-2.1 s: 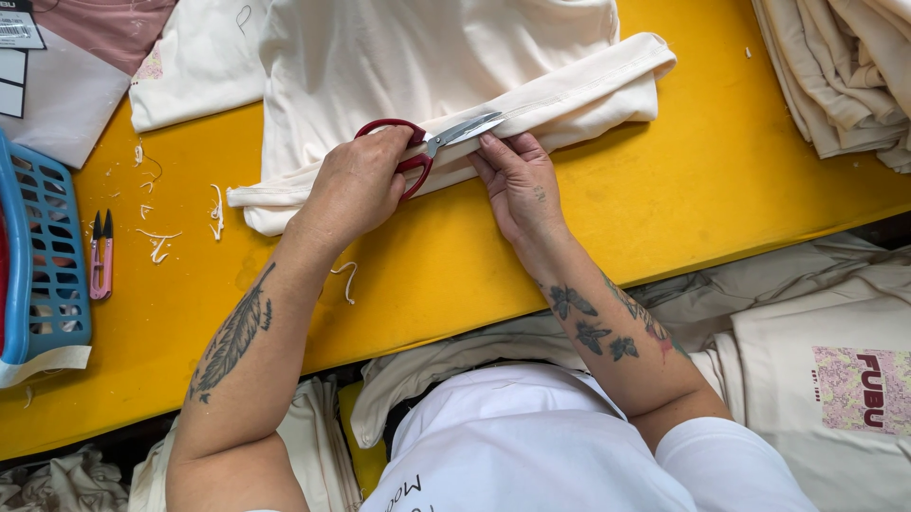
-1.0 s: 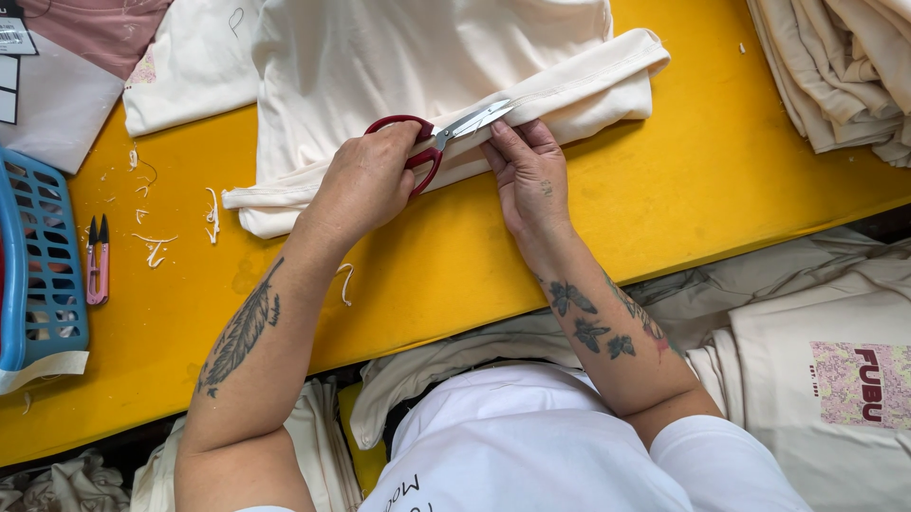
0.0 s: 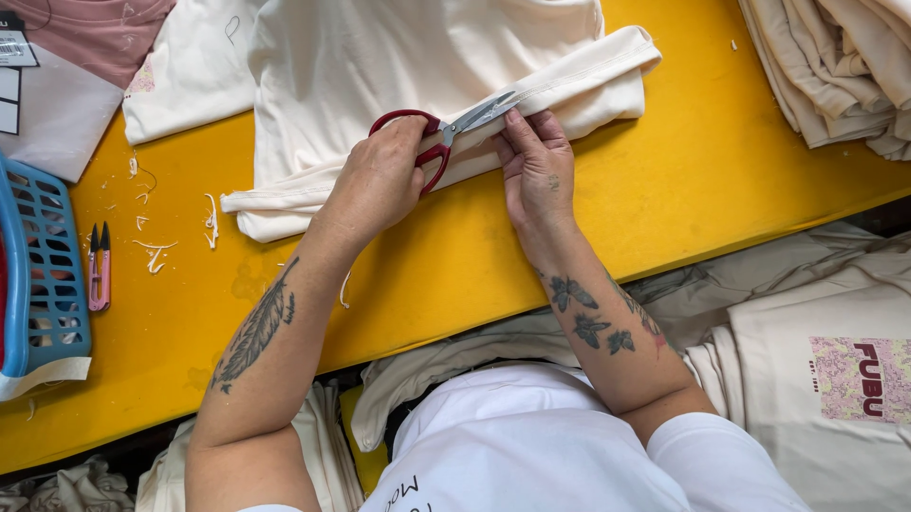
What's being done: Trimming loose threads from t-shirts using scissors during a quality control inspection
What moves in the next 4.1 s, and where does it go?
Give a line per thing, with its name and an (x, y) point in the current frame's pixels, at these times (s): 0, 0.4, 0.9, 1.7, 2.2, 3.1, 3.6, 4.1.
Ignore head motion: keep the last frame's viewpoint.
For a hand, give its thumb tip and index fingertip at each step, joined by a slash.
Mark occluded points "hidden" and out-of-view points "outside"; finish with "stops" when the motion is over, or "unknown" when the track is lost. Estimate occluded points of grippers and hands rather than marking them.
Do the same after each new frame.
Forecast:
red-handled scissors: (446, 134) (459, 134) (349, 134) (153, 185) (311, 269) (370, 307) (315, 282) (3, 414)
cream t-shirt with small pink logo: (430, 77) (432, 78) (432, 83) (418, 83) (394, 117) (394, 126) (395, 126) (498, 122)
left hand: (411, 170)/(425, 123) (417, 170)/(430, 128) (343, 170)/(335, 125) (168, 198)/(153, 189) (370, 239)/(360, 203) (386, 290)/(384, 248) (350, 276)/(342, 238) (197, 232)/(185, 220)
right hand: (509, 111)/(517, 97) (507, 114)/(517, 99) (537, 99)/(542, 94) (632, 80)/(620, 52) (470, 234)/(474, 185) (460, 234)/(442, 218) (547, 198)/(520, 186) (787, 117)/(780, 105)

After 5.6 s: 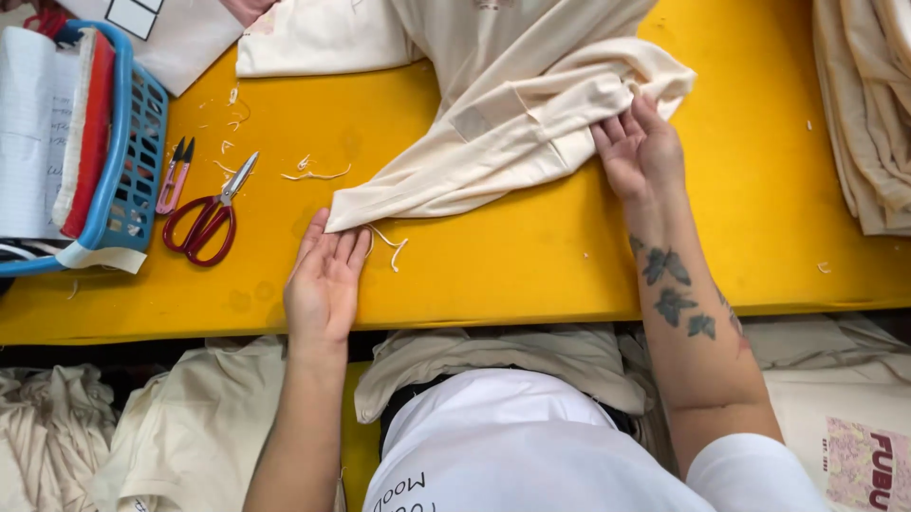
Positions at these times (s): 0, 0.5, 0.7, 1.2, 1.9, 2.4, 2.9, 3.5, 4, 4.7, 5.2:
red-handled scissors: (223, 199) (228, 203) (219, 197) (452, 157) (479, 119) (478, 118) (483, 120) (512, 102) (514, 104) (530, 101) (512, 103)
left hand: (328, 238)/(325, 213) (226, 228)/(201, 213) (232, 215)/(213, 219) (441, 209)/(444, 152) (436, 191)/(451, 145) (443, 192)/(455, 147) (441, 194)/(451, 153) (453, 187)/(465, 138) (451, 188)/(464, 146) (460, 187)/(474, 145) (443, 191)/(457, 140)
right hand: (633, 100)/(641, 89) (545, 153)/(555, 137) (535, 144)/(537, 131) (515, 148)/(523, 142) (514, 149)/(524, 133) (517, 152)/(525, 137) (522, 146)/(531, 134) (532, 143)/(545, 125) (553, 133)/(561, 119) (543, 133)/(558, 116) (544, 132)/(555, 115)

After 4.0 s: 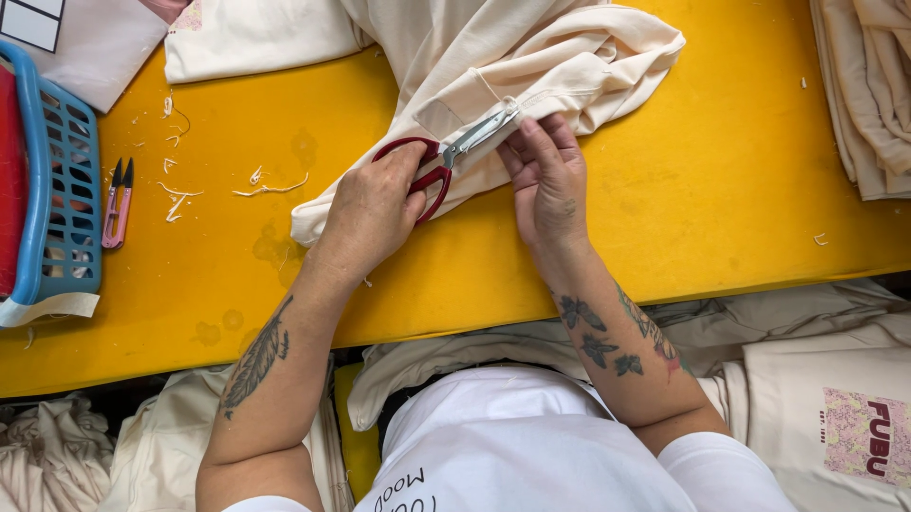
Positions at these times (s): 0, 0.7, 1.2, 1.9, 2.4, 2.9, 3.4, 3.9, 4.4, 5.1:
red-handled scissors: (448, 155) (457, 154) (437, 155) (443, 153) (449, 145) (443, 149) (449, 142) (463, 133) (460, 139) (245, 152)
cream t-shirt with small pink logo: (492, 63) (496, 62) (493, 63) (494, 62) (492, 64) (492, 62) (494, 59) (496, 59) (495, 57) (472, 157)
left hand: (418, 194)/(426, 146) (428, 191)/(437, 145) (410, 197)/(418, 141) (412, 196)/(420, 145) (413, 191)/(427, 135) (409, 190)/(420, 146) (413, 185)/(428, 126) (421, 172)/(443, 116) (422, 176)/(440, 132) (243, 186)/(224, 160)
right hand: (523, 123)/(531, 106) (512, 125)/(528, 104) (513, 124)/(524, 102) (499, 134)/(518, 110) (491, 140)/(509, 115) (521, 126)/(528, 104) (538, 110)/(539, 98) (527, 118)/(534, 99) (523, 118)/(531, 99) (589, 428)/(567, 417)

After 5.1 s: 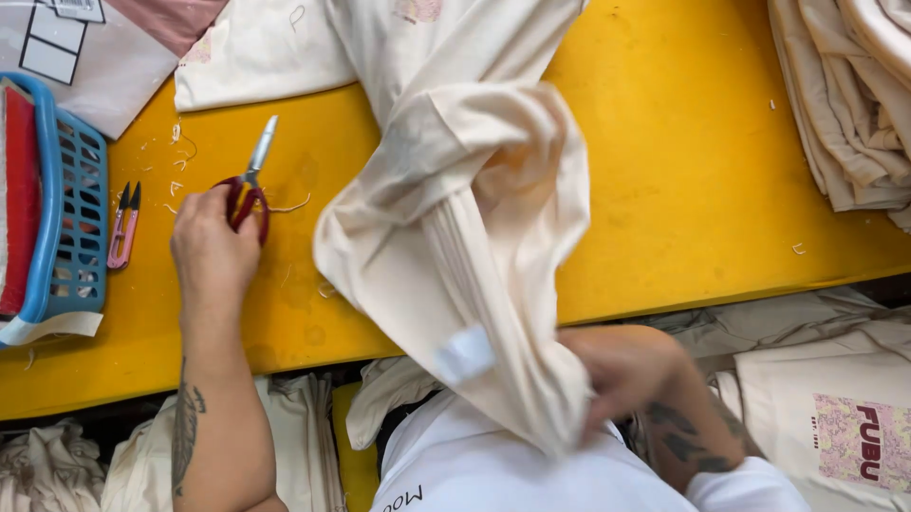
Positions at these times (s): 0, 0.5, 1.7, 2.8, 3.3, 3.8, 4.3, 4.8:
red-handled scissors: (249, 179) (224, 195) (216, 194) stops
cream t-shirt with small pink logo: (463, 178) (464, 173) (451, 210) (447, 224) (452, 217) (449, 223) (466, 207) (457, 191)
left hand: (247, 211)/(229, 187) (218, 205)/(211, 199) (381, 238)/(397, 230) (361, 208)/(351, 182) (327, 215)/(356, 204) (350, 252)/(399, 230) (321, 182)/(313, 131) (289, 65)/outside
right hand: (580, 430)/(560, 422) (597, 20)/(607, 14) (470, 269)/(472, 257) (534, 163)/(509, 147) (558, 169)/(533, 210) (622, 172)/(573, 224) (872, 127)/(861, 128) (536, 129)/(603, 46)

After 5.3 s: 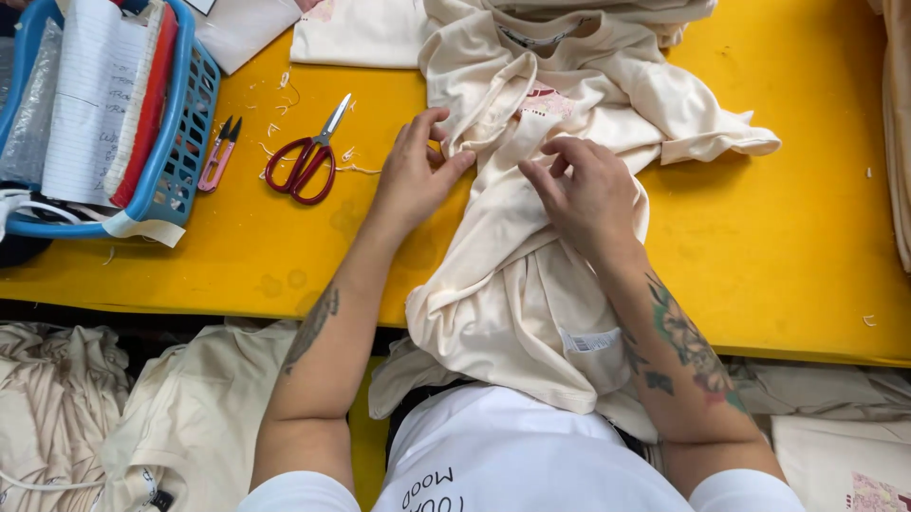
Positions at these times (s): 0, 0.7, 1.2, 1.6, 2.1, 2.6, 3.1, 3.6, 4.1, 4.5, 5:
red-handled scissors: (320, 141) (320, 141) (320, 141) (320, 141) (325, 150) (460, 150) (485, 188) (468, 181) (449, 194) (436, 209) (440, 199)
left hand: (470, 157)/(443, 114) (435, 160)/(438, 146) (452, 175)/(452, 149) (436, 194)/(442, 163) (320, 192)/(304, 180) (486, 187)/(475, 161) (493, 205)/(485, 198) (475, 194)/(462, 190) (441, 230)/(445, 185) (421, 247)/(419, 211) (419, 240)/(421, 210)
right hand: (522, 161)/(545, 151) (584, 137)/(556, 136) (627, 131)/(609, 121) (571, 151)/(603, 121) (544, 154)/(553, 134) (545, 147)/(539, 138) (490, 148)/(489, 145) (520, 153)/(510, 145) (528, 154)/(521, 141) (502, 167)/(503, 153) (498, 173)/(504, 152)

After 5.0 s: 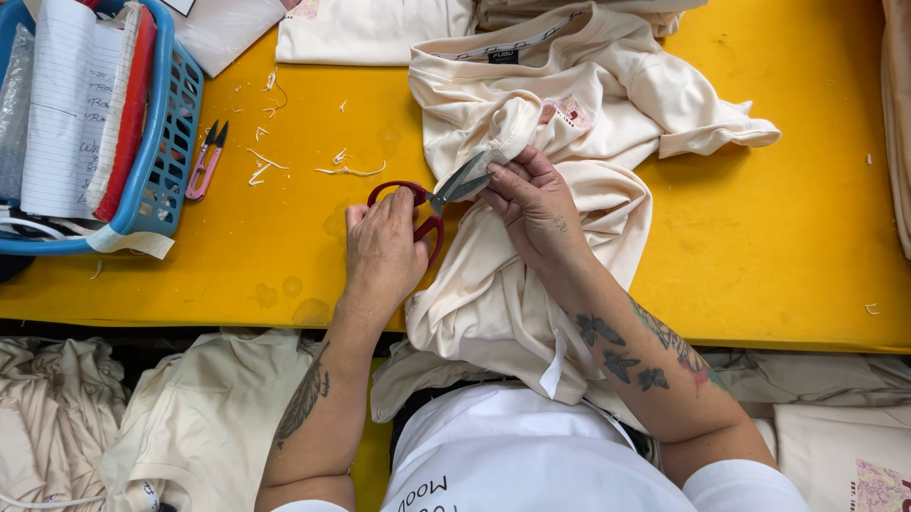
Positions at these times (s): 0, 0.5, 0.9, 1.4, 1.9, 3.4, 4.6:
right hand: (492, 171)/(498, 149) (492, 171)/(498, 147) (519, 147)/(506, 143) (505, 154)/(501, 146) (507, 151)/(509, 131) (490, 159)/(497, 136) (493, 153)/(497, 128)

